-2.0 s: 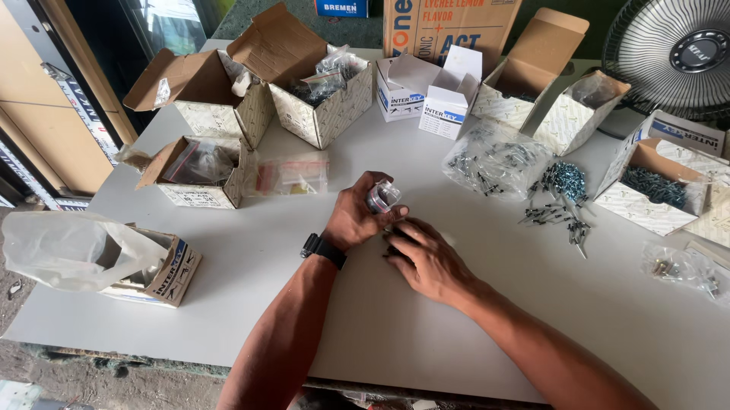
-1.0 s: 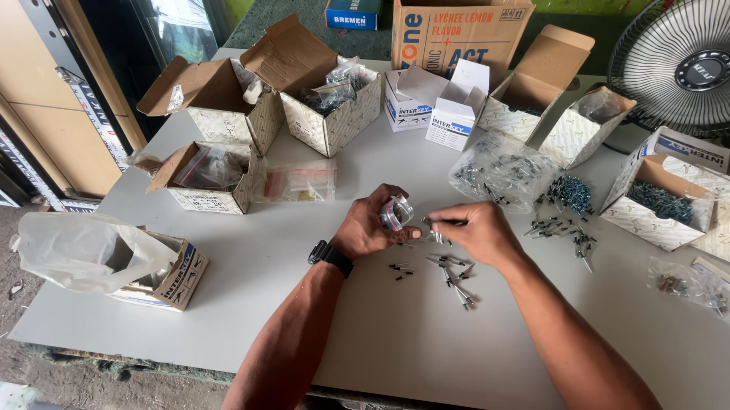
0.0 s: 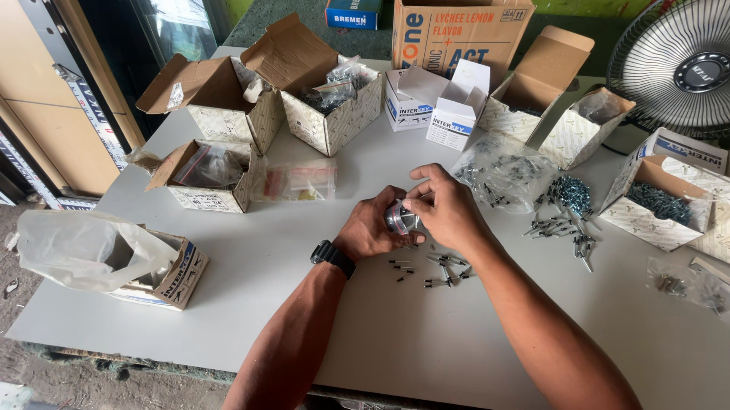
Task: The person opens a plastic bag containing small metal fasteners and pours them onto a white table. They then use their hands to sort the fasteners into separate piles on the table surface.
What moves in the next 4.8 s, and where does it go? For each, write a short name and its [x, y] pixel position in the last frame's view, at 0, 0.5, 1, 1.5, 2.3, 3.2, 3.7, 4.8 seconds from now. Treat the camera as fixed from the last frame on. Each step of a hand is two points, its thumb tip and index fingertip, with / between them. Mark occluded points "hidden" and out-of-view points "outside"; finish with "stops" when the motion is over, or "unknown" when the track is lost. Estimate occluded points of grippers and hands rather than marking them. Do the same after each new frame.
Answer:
small zip bag of rivets: [400, 218] [393, 208] [378, 197] [395, 212] [402, 216] stops
bunch of loose black and silver rivets: [445, 271] [445, 271] [394, 242] [426, 263] [454, 268] [454, 268] [433, 254] [450, 266]
left hand: [419, 241]/[407, 203] [417, 227]/[403, 196] [403, 206]/[387, 186] [419, 229]/[402, 198] [423, 239]/[408, 203] stops
right hand: [411, 202]/[414, 175] [425, 229]/[439, 196] [387, 255]/[389, 242] [434, 281]/[419, 271] [424, 202]/[423, 190] [434, 324]/[457, 243] [433, 277]/[422, 261] [416, 200]/[417, 190]

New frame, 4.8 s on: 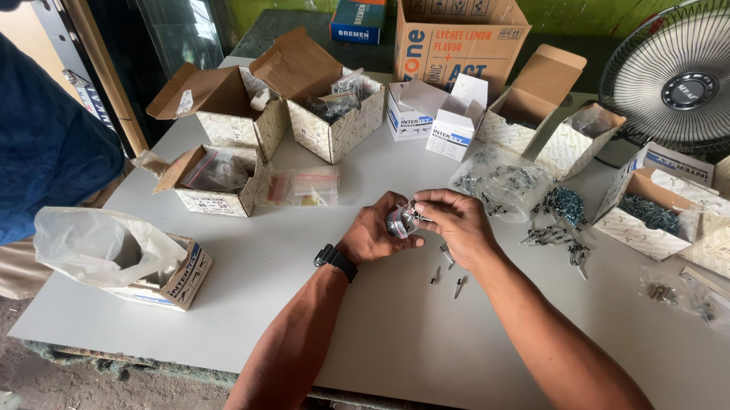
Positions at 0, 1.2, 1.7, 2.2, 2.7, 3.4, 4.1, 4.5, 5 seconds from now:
small zip bag of rivets: [401, 221] [399, 220] [401, 223] [401, 223] [401, 223] [401, 223] [404, 228] [409, 210] [416, 220]
bunch of loose black and silver rivets: [448, 271] [425, 269] [438, 276] [445, 279] [442, 272] [415, 223] hidden hidden hidden
left hand: [420, 242]/[407, 210] [419, 239]/[403, 212] [418, 243]/[405, 212] [418, 244]/[406, 212] [419, 245]/[406, 212] [418, 244]/[407, 212] [409, 210]/[408, 207] [403, 201]/[403, 199] [411, 216]/[409, 214]
right hand: [416, 207]/[417, 197] [448, 280]/[433, 271] [434, 222]/[438, 209] [438, 288]/[440, 257] [447, 278]/[450, 277] [427, 223]/[416, 219] [419, 205]/[418, 200] [426, 206]/[426, 205] [425, 221]/[428, 214]

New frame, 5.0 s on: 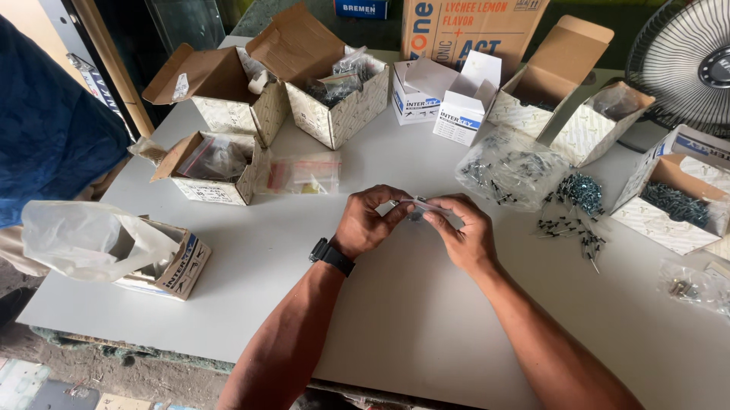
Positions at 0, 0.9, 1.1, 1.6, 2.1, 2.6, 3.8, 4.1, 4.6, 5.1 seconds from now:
left hand: [412, 206]/[410, 204] [417, 210]/[415, 209] [407, 205]/[407, 203] [413, 209]/[412, 206] [414, 208]/[413, 207] [401, 199]/[398, 199] [399, 197]/[396, 200] [399, 198]/[398, 189] [396, 222]/[407, 196] [413, 206]/[411, 196]
right hand: [427, 211]/[430, 203] [425, 212]/[425, 211] [436, 206]/[436, 203] [438, 206]/[439, 206] [436, 207]/[436, 207] [446, 199]/[446, 200] [425, 206]/[433, 199] [433, 202]/[423, 196] [435, 204]/[431, 189] [423, 214]/[424, 195]

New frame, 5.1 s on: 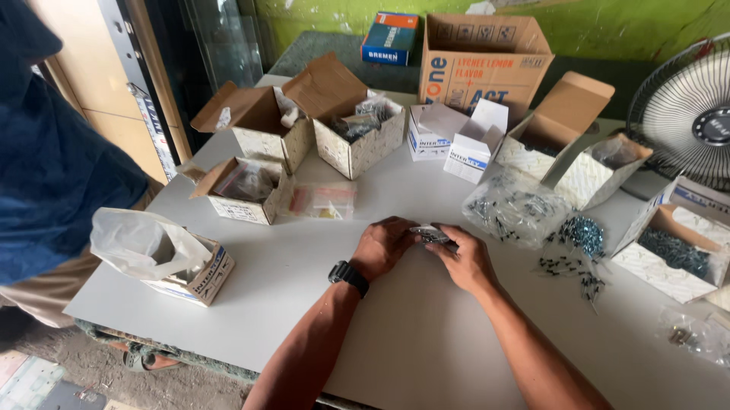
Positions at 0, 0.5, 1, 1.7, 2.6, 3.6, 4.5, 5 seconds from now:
small zip bag of rivets: [429, 235] [417, 205] [359, 107] [353, 114] stops
empty clear zip bag with red strip: hidden hidden hidden hidden [352, 202] [356, 202] [409, 214] [412, 230]
left hand: [420, 236]/[419, 227] [410, 202]/[407, 203] [355, 114]/[348, 120] [322, 160]/[328, 153] [343, 201]/[337, 189] [346, 202]/[339, 190] [391, 203]/[387, 190] [418, 223]/[413, 229]
right hand: [429, 244]/[432, 227] [422, 217]/[423, 203] [367, 104]/[374, 98] [368, 168]/[372, 166] [362, 194]/[367, 199] [358, 199]/[365, 200] [423, 221]/[423, 219] [419, 232]/[419, 232]

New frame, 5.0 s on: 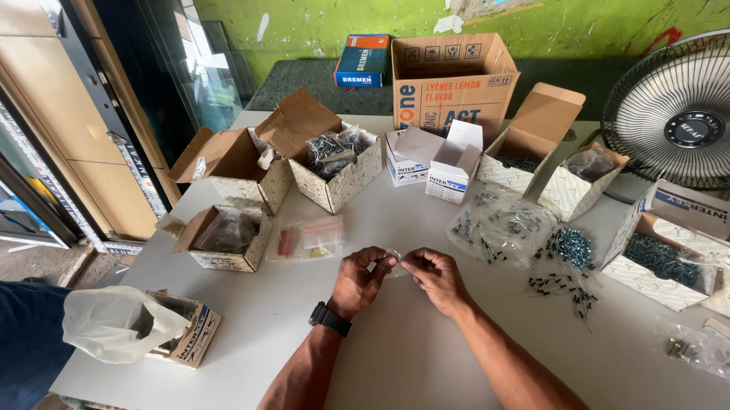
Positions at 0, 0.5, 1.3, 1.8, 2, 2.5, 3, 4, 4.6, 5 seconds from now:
empty clear zip bag with red strip: [395, 264] [397, 256] [389, 281] [388, 280] [392, 281] [393, 283] [391, 278] [393, 275] [389, 269] [383, 262]
left hand: [398, 259]/[394, 265] [397, 263]/[394, 260] [385, 258]/[384, 272] [385, 260]/[383, 272] [387, 262]/[384, 272] [388, 266]/[386, 275] [390, 265]/[387, 251] [402, 288]/[397, 255] [386, 283]/[388, 252] [384, 275]/[382, 245]
right hand: [403, 264]/[403, 263] [405, 258]/[412, 262] [399, 262]/[403, 253] [400, 261]/[401, 261] [406, 260]/[403, 263] [407, 268]/[401, 274] [399, 270]/[395, 267] [388, 279]/[392, 274] [396, 267]/[391, 265] [388, 276]/[390, 273]

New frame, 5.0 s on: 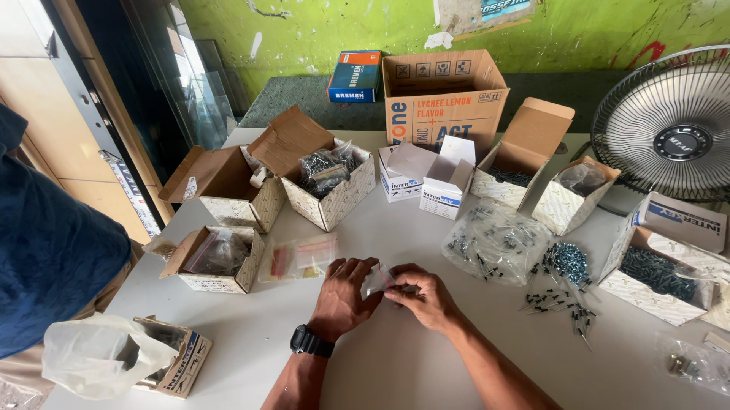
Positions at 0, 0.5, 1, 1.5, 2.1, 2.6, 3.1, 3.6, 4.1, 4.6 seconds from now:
empty clear zip bag with red strip: [379, 280] [381, 275] [383, 265] [389, 266] [389, 268] [375, 240] stops
left hand: [380, 293]/[378, 262] [373, 289]/[376, 263] [365, 278]/[367, 260] [388, 286]/[382, 255] [388, 280]/[388, 241] [432, 318]/[436, 295] [429, 317]/[442, 314] [451, 335]/[454, 335] [446, 338]/[453, 338] [453, 347]/[460, 345]
right hand: [385, 294]/[387, 291] [392, 283]/[394, 283] [404, 274]/[400, 269] [395, 276]/[396, 274] [390, 280]/[396, 265] [422, 272]/[425, 252] [420, 288]/[422, 288] [435, 308]/[432, 304] [441, 320]/[436, 309] [433, 317]/[440, 315]

